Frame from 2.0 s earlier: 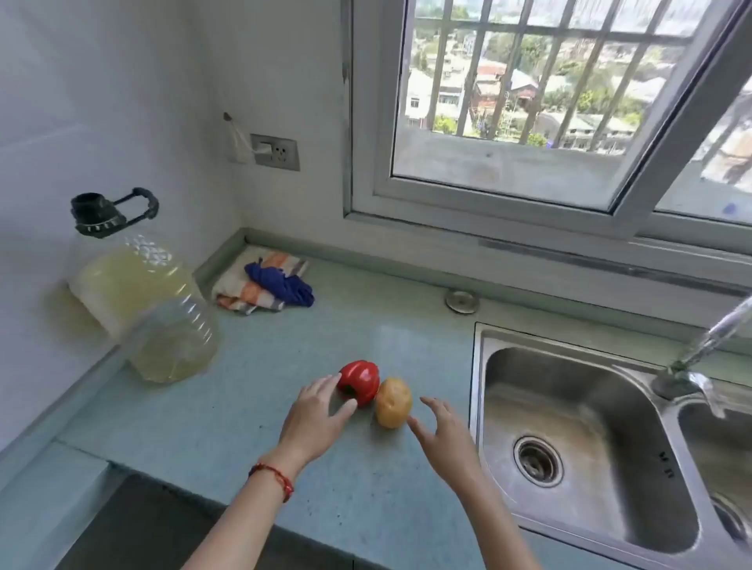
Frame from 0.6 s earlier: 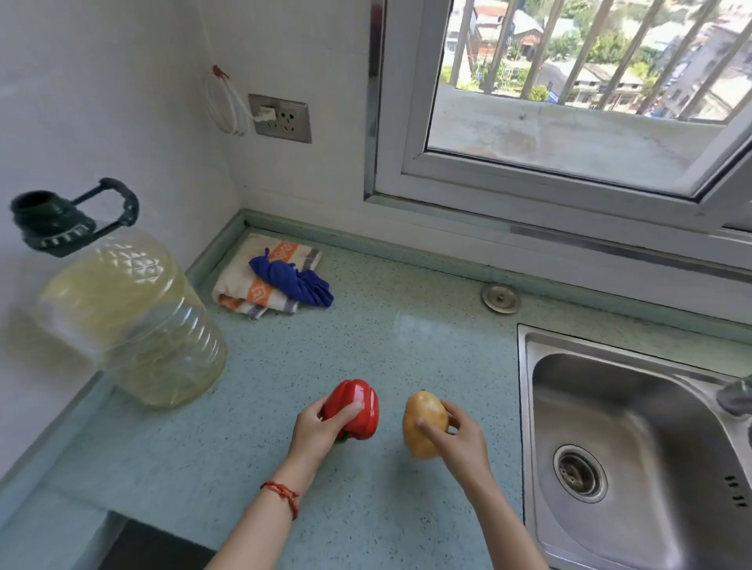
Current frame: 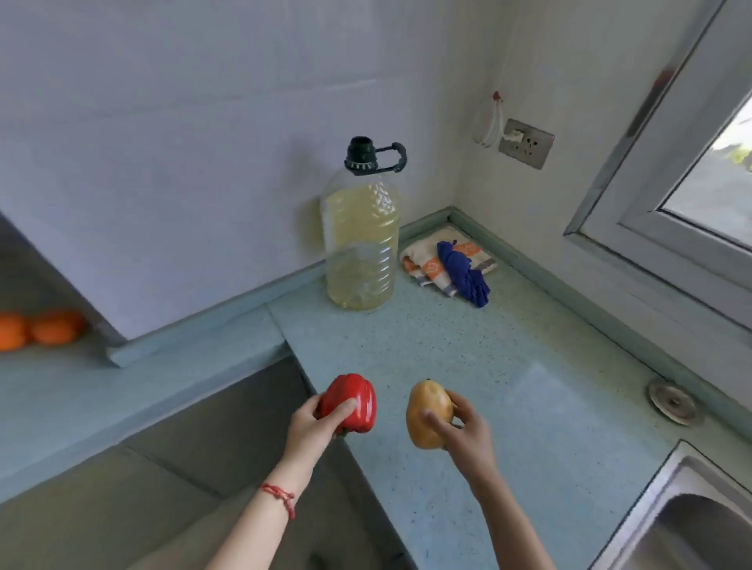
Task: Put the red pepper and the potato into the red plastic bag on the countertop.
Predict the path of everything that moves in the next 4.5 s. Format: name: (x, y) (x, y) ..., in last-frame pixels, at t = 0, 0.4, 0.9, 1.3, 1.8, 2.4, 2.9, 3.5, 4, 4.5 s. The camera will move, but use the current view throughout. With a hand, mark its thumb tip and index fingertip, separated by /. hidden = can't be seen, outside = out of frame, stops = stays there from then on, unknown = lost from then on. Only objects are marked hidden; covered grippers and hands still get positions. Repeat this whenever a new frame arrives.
red bell pepper: (349, 403) (197, 469) outside outside outside hidden hidden hidden hidden hidden
yellow potato: (429, 414) (304, 434) outside outside outside hidden hidden hidden hidden hidden
left hand: (354, 401)/(344, 392) (198, 470)/(198, 461) outside outside outside unknown
right hand: (419, 412)/(437, 389) (295, 441)/(306, 403) outside/(43, 544) outside outside unknown

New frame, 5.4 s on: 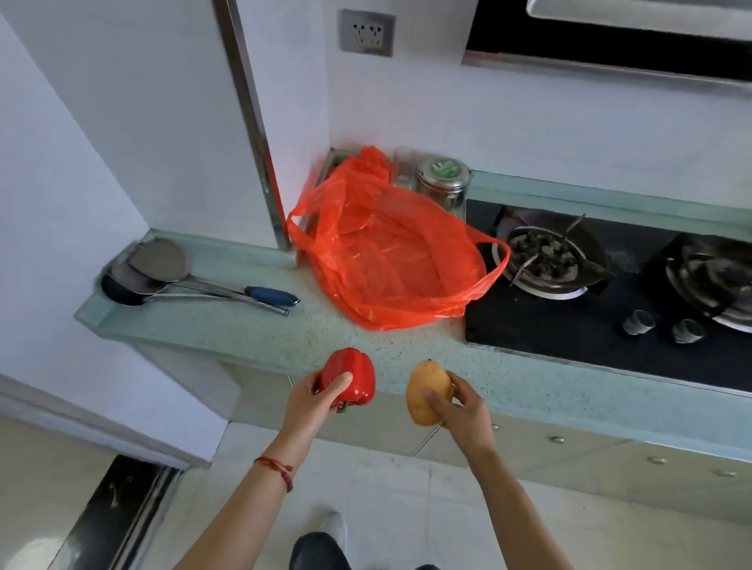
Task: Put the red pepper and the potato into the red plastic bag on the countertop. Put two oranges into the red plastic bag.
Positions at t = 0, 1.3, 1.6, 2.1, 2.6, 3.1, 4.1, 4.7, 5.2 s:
red bell pepper: (349, 377) (388, 222) (392, 221) (392, 222) (394, 223) (394, 223) hidden hidden hidden
yellow potato: (429, 393) (422, 248) (424, 243) (423, 245) (424, 243) (424, 243) (424, 243) hidden hidden
left hand: (348, 372)/(342, 370) (391, 216)/(385, 221) (397, 217)/(391, 219) (397, 214)/(388, 217) (394, 216)/(381, 209) (417, 252)/(417, 232) (602, 522)/(633, 493) outside outside
right hand: (424, 391)/(439, 371) (417, 232)/(432, 232) (418, 227)/(434, 225) (417, 227)/(439, 226) (429, 230)/(446, 230) (450, 262)/(473, 256) outside outside outside

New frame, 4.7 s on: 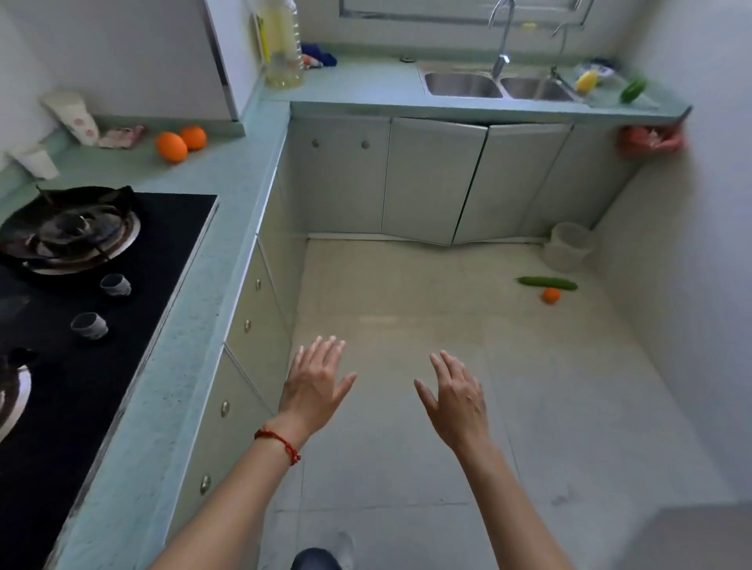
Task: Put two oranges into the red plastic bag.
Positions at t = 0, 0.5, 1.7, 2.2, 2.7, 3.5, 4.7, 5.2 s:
left hand: (352, 368)/(341, 334) (358, 277)/(347, 254) (349, 126)/(340, 116) (328, 112)/(315, 105) (300, 112)/(281, 112) (238, 132)/(215, 135) (173, 135)/(156, 150) (171, 133)/(160, 148)
right hand: (419, 378)/(433, 351) (415, 286)/(428, 269) (391, 127)/(397, 119) (361, 101)/(363, 94) (317, 95)/(309, 89) (246, 115)/(232, 111) (187, 137)/(181, 131) (187, 133)/(179, 129)

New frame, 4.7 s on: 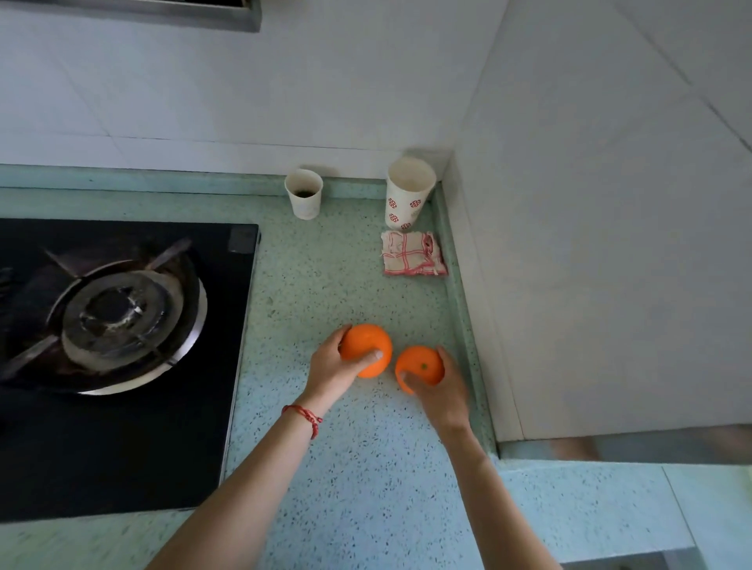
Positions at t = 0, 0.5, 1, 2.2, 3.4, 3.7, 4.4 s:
larger orange: (365, 350) (332, 367) (264, 440) outside hidden hidden hidden
smaller orange: (419, 368) (406, 375) (349, 404) outside outside outside outside
left hand: (382, 351)/(356, 325) (348, 365)/(331, 345) (273, 436)/(240, 420) outside unknown
right hand: (398, 371)/(435, 342) (389, 377)/(421, 346) (331, 418)/(351, 365) outside outside unknown

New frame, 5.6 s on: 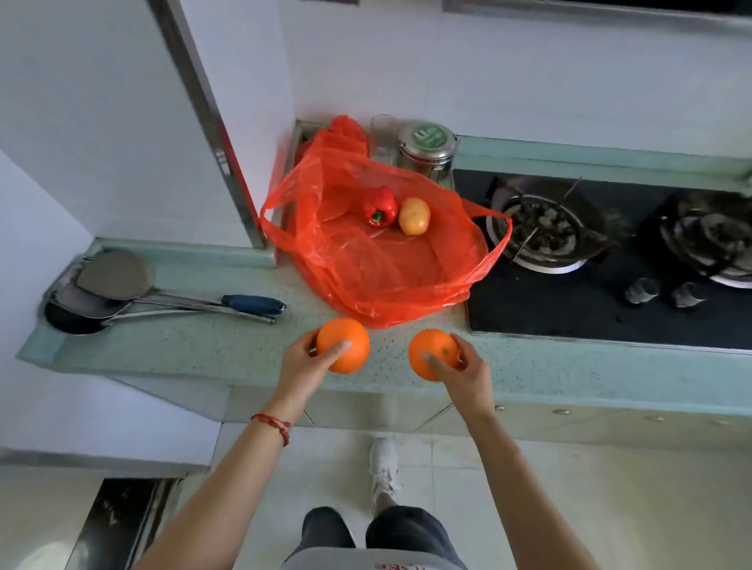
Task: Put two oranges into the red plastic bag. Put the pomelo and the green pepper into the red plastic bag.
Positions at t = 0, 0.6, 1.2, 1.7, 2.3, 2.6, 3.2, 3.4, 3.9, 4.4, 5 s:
larger orange: (343, 346) (371, 260) (377, 243) (379, 239) (379, 242) (379, 242) (379, 242) (379, 242) hidden hidden hidden
smaller orange: (434, 354) (434, 256) (425, 247) (423, 243) (420, 244) (420, 244) (420, 244) (420, 244) hidden hidden hidden
left hand: (350, 341)/(337, 331) (382, 245)/(368, 244) (392, 224)/(373, 229) (389, 222)/(374, 224) (398, 242)/(383, 218) (435, 277)/(433, 248) (564, 382)/(578, 349) (627, 463)/(648, 427) outside outside outside
right hand: (423, 353)/(446, 332) (426, 250)/(444, 239) (414, 241)/(436, 231) (410, 239)/(437, 228) (438, 239)/(456, 229) (475, 285)/(502, 277) (626, 462)/(675, 477) outside outside outside outside

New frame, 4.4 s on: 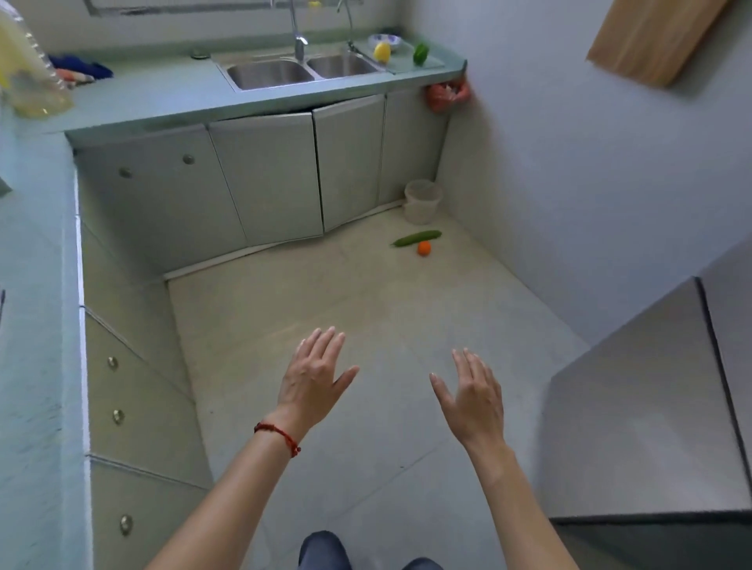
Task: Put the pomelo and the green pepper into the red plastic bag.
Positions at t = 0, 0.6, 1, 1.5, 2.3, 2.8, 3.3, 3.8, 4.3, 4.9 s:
left hand: (352, 365)/(337, 333) (358, 279)/(347, 258) (381, 208)/(370, 193) (379, 149)/(371, 138) (385, 85)/(379, 77) (390, 63)/(383, 57) (385, 50)/(380, 46) (385, 48)/(380, 43) (386, 46)/(377, 44) (387, 49)/(378, 51)
right hand: (434, 374)/(457, 349) (421, 285)/(439, 269) (434, 210)/(447, 199) (421, 152)/(432, 145) (419, 89)/(428, 84) (417, 68)/(425, 66) (408, 53)/(417, 52) (408, 48)/(417, 47) (412, 44)/(420, 43) (417, 49)/(427, 44)

